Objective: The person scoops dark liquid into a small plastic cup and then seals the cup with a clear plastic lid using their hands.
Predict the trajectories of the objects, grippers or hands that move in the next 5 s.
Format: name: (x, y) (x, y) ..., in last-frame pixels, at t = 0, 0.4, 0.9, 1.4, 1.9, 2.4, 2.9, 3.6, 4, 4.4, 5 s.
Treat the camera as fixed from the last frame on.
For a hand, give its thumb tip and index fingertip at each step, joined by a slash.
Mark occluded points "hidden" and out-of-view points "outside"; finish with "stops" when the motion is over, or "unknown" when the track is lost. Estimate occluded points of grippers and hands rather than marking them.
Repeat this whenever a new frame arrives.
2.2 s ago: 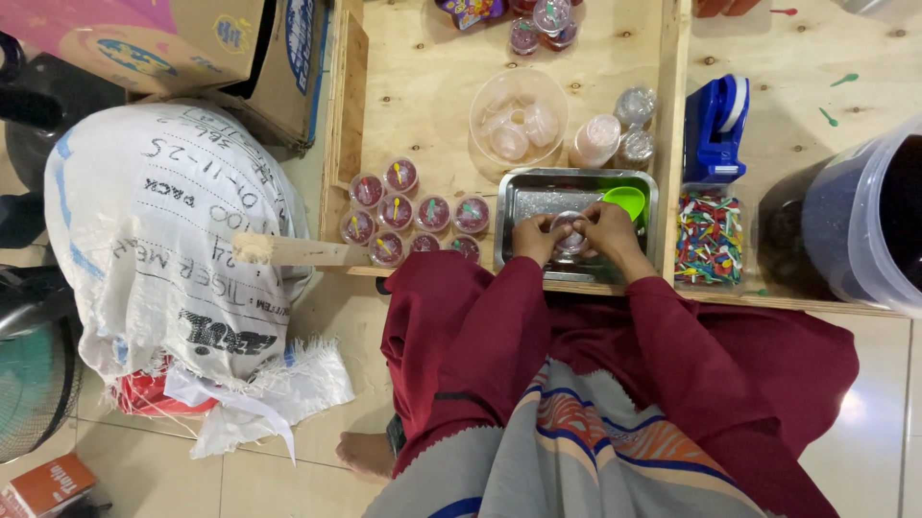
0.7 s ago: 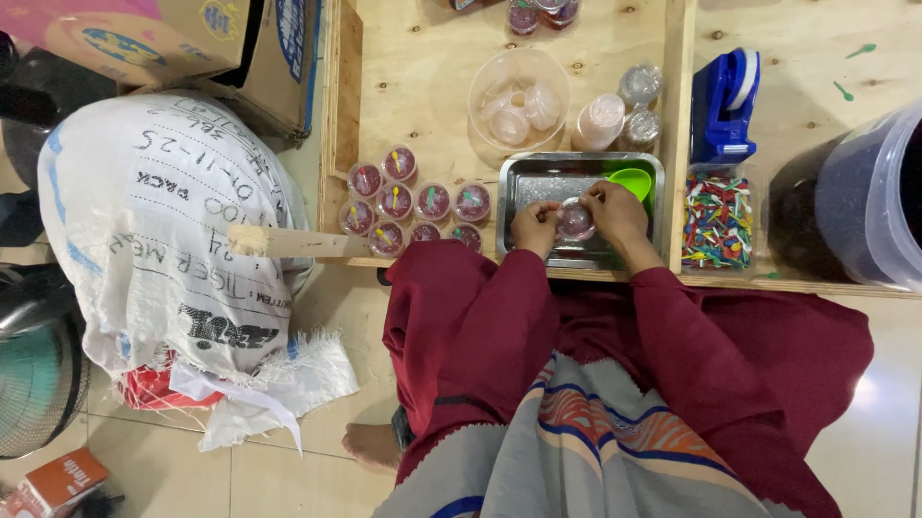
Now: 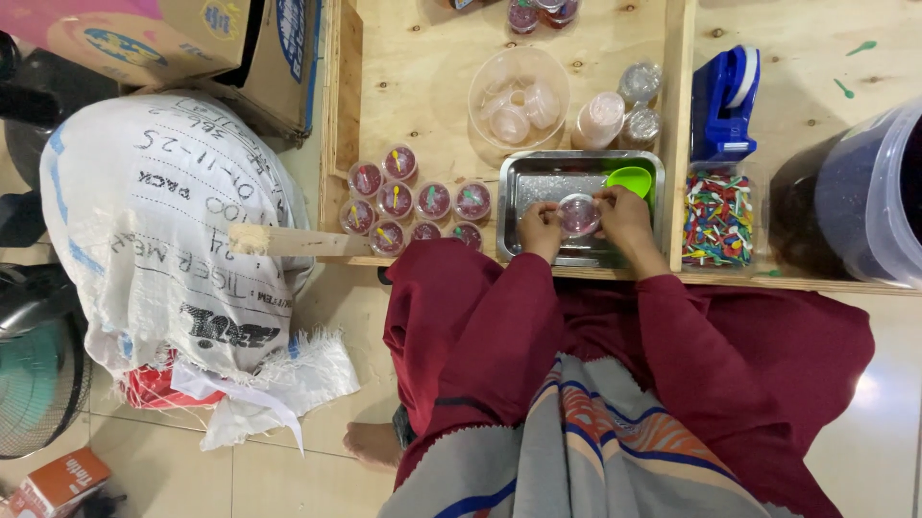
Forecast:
left hand: (558, 214)/(558, 210) (561, 213)/(560, 203) (571, 225)/(572, 186) (584, 234)/(571, 190) (582, 236)/(570, 193) (581, 235)/(570, 191) (585, 236)/(570, 192) (592, 233)/(578, 191) (587, 232)/(578, 191) (588, 238)/(578, 179) (585, 241)/(581, 181)
right hand: (596, 202)/(594, 197) (587, 206)/(587, 203) (586, 200)/(584, 195) (584, 190)/(584, 193) (582, 188)/(581, 189) (590, 203)/(590, 199) (595, 199)/(595, 196) (596, 202)/(596, 196) (597, 203)/(596, 197) (593, 196)/(589, 193) (588, 191)/(586, 187)

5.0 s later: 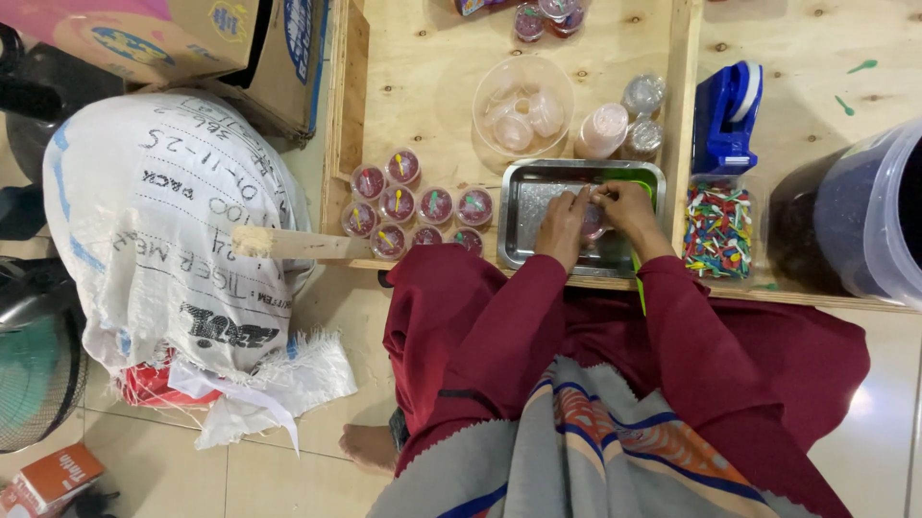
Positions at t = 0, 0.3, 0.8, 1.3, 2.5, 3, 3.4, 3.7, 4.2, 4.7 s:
tiny red plastic spoon: hidden hidden hidden hidden (726, 221) (659, 220) (591, 208) stops
left hand: (589, 250)/(586, 190) (588, 246)/(588, 199) (591, 247)/(592, 199) (622, 224)/(617, 181) (714, 230)/(728, 199) (653, 218)/(657, 206) (573, 205)/(572, 188) (577, 217)/(579, 207) (580, 216)/(582, 210) (586, 207)/(589, 202)
right hand: (593, 200)/(591, 196) (594, 201)/(592, 197) (596, 199)/(596, 196) (694, 205)/(697, 196) (733, 225)/(733, 219) (655, 230)/(664, 213) (596, 214)/(599, 208) (590, 217)/(596, 214) (603, 222)/(603, 217) (628, 225)/(628, 217)

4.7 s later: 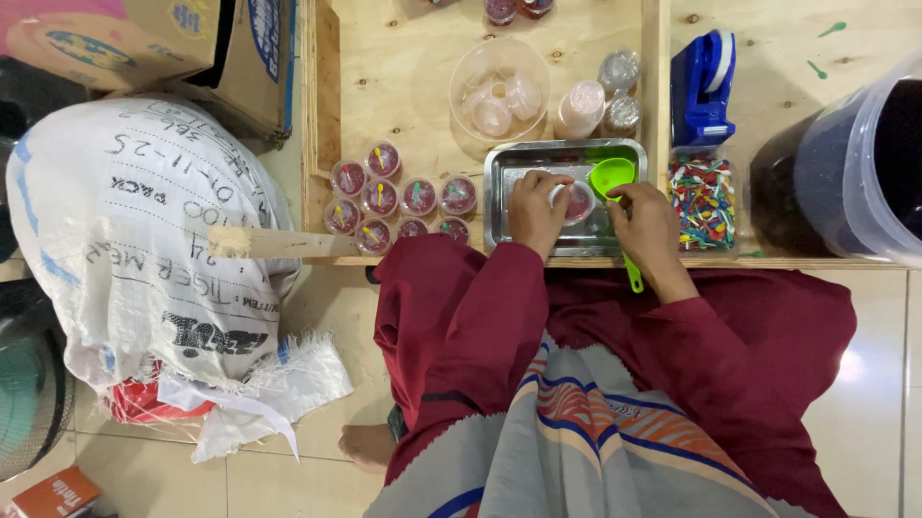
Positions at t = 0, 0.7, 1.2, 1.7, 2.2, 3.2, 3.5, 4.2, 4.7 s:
strip of clear tape: hidden hidden (711, 118) (698, 139) (695, 142) (658, 164) (617, 179) (560, 200) (562, 197)
left hand: (568, 189)/(570, 184) (662, 198)/(672, 167) (661, 200)/(665, 164) (674, 171)/(692, 134) (685, 151)/(706, 128) (659, 169)/(654, 160) (602, 179)/(598, 173) (539, 196)/(531, 189) (550, 204)/(542, 188)
right hand: (610, 204)/(610, 196) (705, 122)/(719, 121) (715, 118)/(715, 125) (706, 142)/(701, 149) (699, 144)/(696, 150) (666, 167)/(665, 165) (641, 189)/(637, 175) (576, 196)/(582, 194) (574, 202)/(577, 200)

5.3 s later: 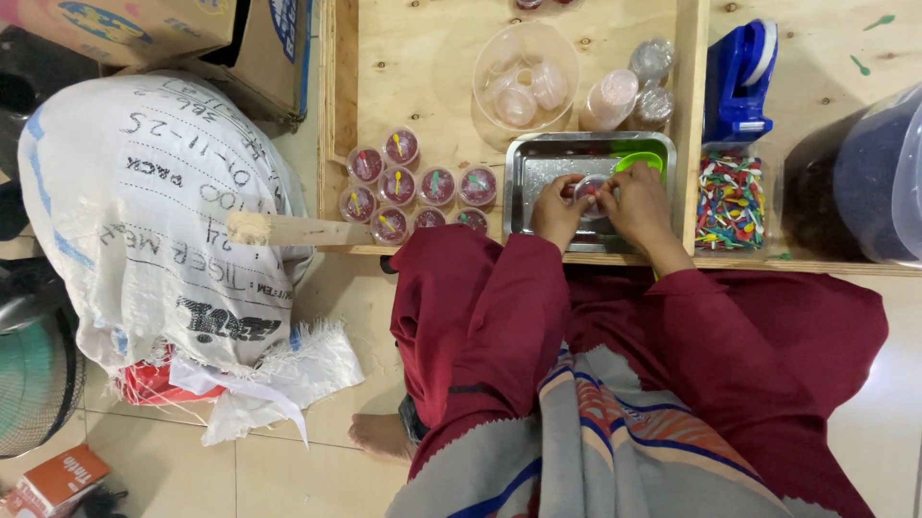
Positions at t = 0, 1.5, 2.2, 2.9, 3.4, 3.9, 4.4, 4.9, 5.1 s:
small plastic cup of dark red liquid: (591, 197) (595, 201) (593, 199) (459, 146) (448, 142) (443, 147) stops
clear plastic lid: (591, 194) (595, 198) (593, 196) (459, 143) (447, 140) (442, 145) stops
tiny red plastic spoon: (591, 194) (595, 198) (593, 196) (458, 144) (447, 139) (443, 145) stops
left hand: (595, 201)/(582, 180) (594, 201)/(585, 180) (588, 199)/(583, 180) (367, 162)/(360, 150) (362, 158)/(362, 153) (369, 153)/(366, 149) (397, 150)/(383, 138) (566, 160)/(543, 131) (583, 163)/(567, 119)
right hand: (601, 194)/(609, 193) (599, 189)/(600, 188) (596, 194)/(599, 184) (467, 131)/(471, 122) (457, 127)/(459, 121) (463, 140)/(453, 128) (477, 171)/(470, 142) (609, 149)/(615, 122) (629, 121)/(653, 89)

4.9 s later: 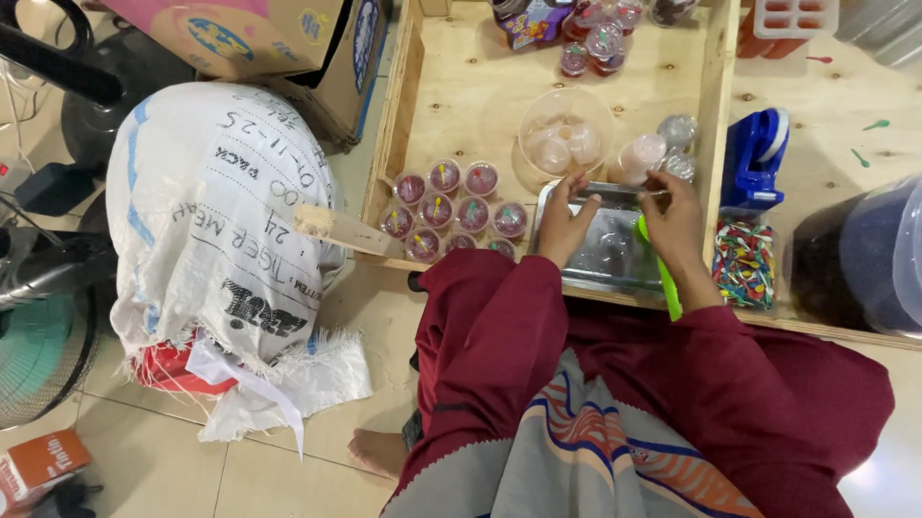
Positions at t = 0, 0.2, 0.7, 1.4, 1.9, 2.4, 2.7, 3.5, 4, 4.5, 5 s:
green plastic ladle: (663, 270) (663, 270) (663, 270) (663, 270) (663, 270) (668, 251) (676, 246) (877, 273) outside outside outside
clear plastic cup: hidden (650, 151) (648, 148) (689, 153) (643, 218) (617, 244) (614, 253) (621, 250) outside outside outside
left hand: (601, 200)/(582, 173) (614, 206)/(603, 166) (620, 205)/(613, 151) (651, 205)/(623, 144) (662, 243)/(639, 190) (634, 265)/(609, 220) (629, 272)/(603, 229) (641, 265)/(614, 225) outside outside outside
right hand: (640, 194)/(648, 171) (659, 174)/(683, 149) (635, 163)/(666, 135) (706, 158)/(715, 145) (674, 246)/(682, 238) (674, 324)/(695, 297) (694, 294)/(702, 267) outside outside outside outside/(918, 259)

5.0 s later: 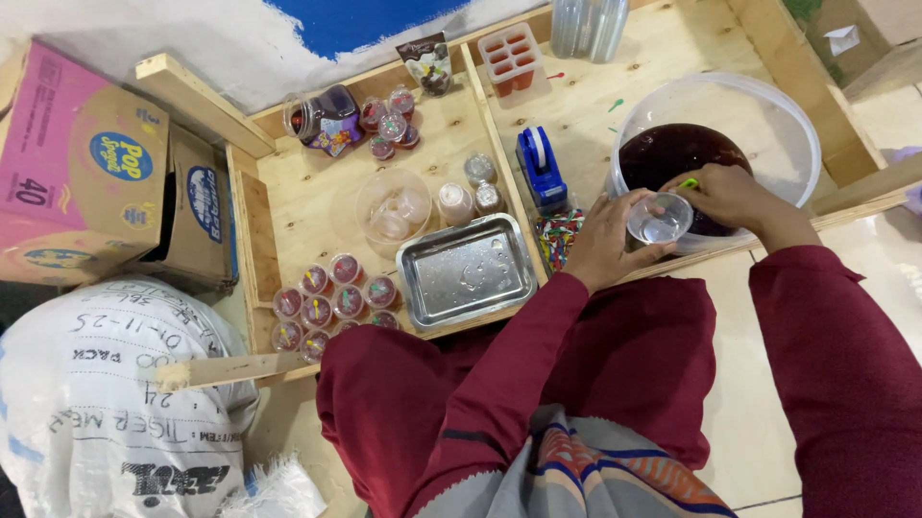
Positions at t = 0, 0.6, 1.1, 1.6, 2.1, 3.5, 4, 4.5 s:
green plastic ladle: (687, 184) (716, 200) (749, 169) (762, 171) (768, 177) (773, 172) (723, 189) (735, 171)
clear plastic cup: (658, 220) (657, 212) (666, 178) stops
left hand: (671, 247)/(652, 195) (674, 235)/(654, 188) (677, 198)/(655, 158) (679, 203)/(654, 165) stops
right hand: (674, 190)/(663, 197) (710, 184)/(713, 192) (781, 181)/(775, 180) (829, 168)/(801, 169) (864, 199)/(835, 196) (850, 189)/(827, 185) (786, 245)/(758, 242) (770, 200)/(759, 199)

